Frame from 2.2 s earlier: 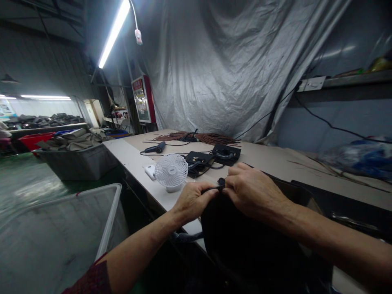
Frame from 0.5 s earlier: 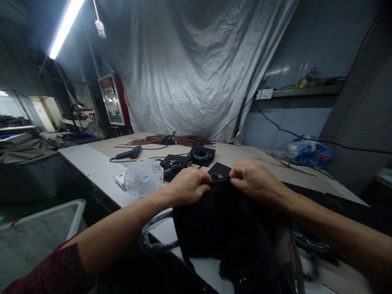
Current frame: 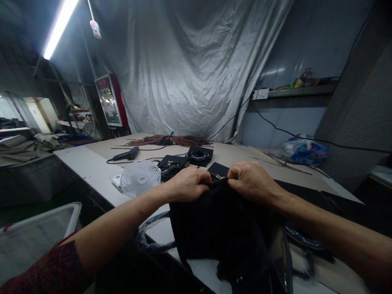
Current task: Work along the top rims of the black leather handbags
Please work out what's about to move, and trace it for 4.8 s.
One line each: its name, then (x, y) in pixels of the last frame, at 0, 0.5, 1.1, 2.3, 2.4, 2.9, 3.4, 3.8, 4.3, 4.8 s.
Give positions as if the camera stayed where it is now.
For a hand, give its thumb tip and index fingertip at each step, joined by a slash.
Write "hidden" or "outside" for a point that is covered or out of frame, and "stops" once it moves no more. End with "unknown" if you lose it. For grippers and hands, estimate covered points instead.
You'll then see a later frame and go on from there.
black leather handbag: (225, 233) (236, 235) (236, 238) (234, 247) (237, 250) (235, 238) (229, 232) (228, 226) (230, 224) (228, 222)
left hand: (207, 189)/(211, 190) (213, 181)/(208, 184) (205, 183)/(203, 186) (219, 201)/(246, 180) (230, 208)/(252, 203) (242, 190)/(240, 190) (236, 180)/(233, 182) (230, 177)/(227, 180) (229, 177)/(225, 180) (227, 176)/(223, 179)
right hand: (234, 179)/(232, 184) (240, 180)/(238, 184) (213, 190)/(229, 187) unknown

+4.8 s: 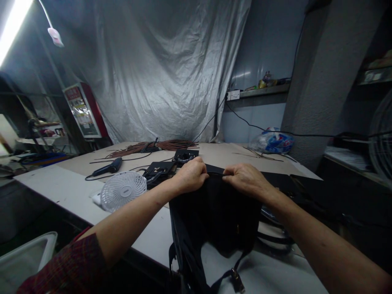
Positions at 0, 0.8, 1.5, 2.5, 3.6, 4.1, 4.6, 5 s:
black leather handbag: (213, 220) (210, 224) (212, 227) (220, 224) (212, 223) stops
left hand: (208, 176)/(204, 179) (194, 186)/(195, 178) (199, 182)/(199, 182) (187, 187)/(189, 179) (185, 181)/(190, 176) (185, 182)/(186, 183) (189, 181)/(191, 181) (193, 187)/(193, 189)
right hand: (223, 178)/(222, 181) (220, 181)/(220, 186) (208, 180)/(203, 181) (211, 181)/(208, 183) (207, 179)/(204, 179) stops

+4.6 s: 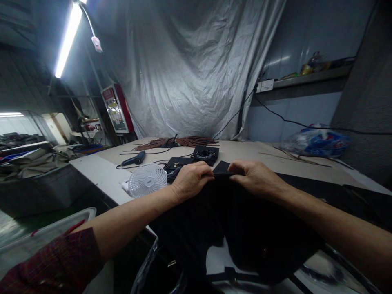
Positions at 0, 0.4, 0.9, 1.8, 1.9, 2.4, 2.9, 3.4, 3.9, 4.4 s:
left hand: (212, 178)/(213, 178) (216, 184)/(215, 186) (216, 186)/(217, 188) (212, 177)/(208, 179) (212, 177)/(208, 178) (212, 175)/(208, 177) (212, 175)/(208, 176) (213, 175)/(209, 176) (211, 175)/(208, 176) (196, 185)/(199, 175)
right hand: (232, 177)/(230, 177) (235, 177)/(230, 176) (235, 178)/(230, 177) (233, 178)/(231, 181) (233, 178)/(231, 181) (231, 178)/(229, 180) (227, 177)/(223, 176) (224, 175)/(223, 178) (217, 174)/(218, 177) (217, 172)/(219, 176)

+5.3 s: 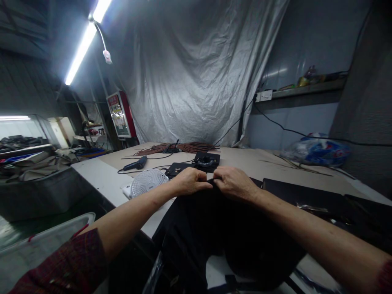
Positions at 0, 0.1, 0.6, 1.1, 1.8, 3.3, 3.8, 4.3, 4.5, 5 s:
black leather handbag: (228, 235) (226, 234) (226, 233) (226, 232) (225, 234) hidden (238, 224) (219, 221) (208, 225) (239, 243)
left hand: (210, 187)/(203, 188) (210, 184)/(201, 187) (205, 187)/(202, 189) (194, 188)/(204, 189) (210, 185)/(204, 187) (181, 131)/(183, 129) (186, 204)/(193, 206) (171, 180)/(166, 196) (181, 184)/(172, 199) (209, 208)/(210, 215)
right hand: (218, 179)/(216, 182) (217, 179)/(215, 182) (219, 182)/(212, 186) (231, 188)/(214, 184) (221, 181)/(221, 184) unknown

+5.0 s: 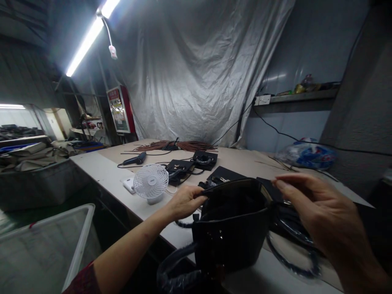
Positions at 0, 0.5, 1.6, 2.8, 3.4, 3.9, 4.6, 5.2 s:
black leather handbag: (232, 227) (227, 230) (243, 235) (239, 233) (242, 235) (239, 235) (238, 237) (235, 234)
left hand: (207, 199)/(207, 204) (213, 194)/(217, 192) (220, 191)/(219, 192) (237, 190)/(235, 189) (238, 192)/(242, 190) (245, 189)/(245, 187) (242, 189)/(245, 186) (249, 186)/(243, 186)
right hand: (277, 184)/(275, 180) (222, 190)/(226, 196) (244, 187)/(249, 194) (254, 187)/(256, 194) (260, 185)/(260, 189) (259, 182)/(257, 181) (252, 184)/(252, 190) (257, 178)/(259, 179)

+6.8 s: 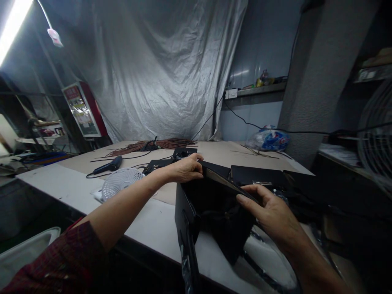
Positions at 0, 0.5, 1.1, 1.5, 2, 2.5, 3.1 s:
black leather handbag: (213, 216) (211, 213) (206, 213) (207, 212) (206, 212) (212, 211) (213, 212)
left hand: (202, 178)/(200, 179) (204, 170)/(199, 171) (201, 170)/(195, 171) (201, 169)/(194, 170) (199, 168)/(193, 171) (191, 180)/(188, 167) (185, 176)/(187, 172)
right hand: (237, 195)/(238, 192) (239, 186)/(239, 184) (233, 182)/(233, 181) (227, 179)/(226, 179) (216, 174)/(216, 175) (210, 174)/(211, 176) (209, 175)/(211, 178)

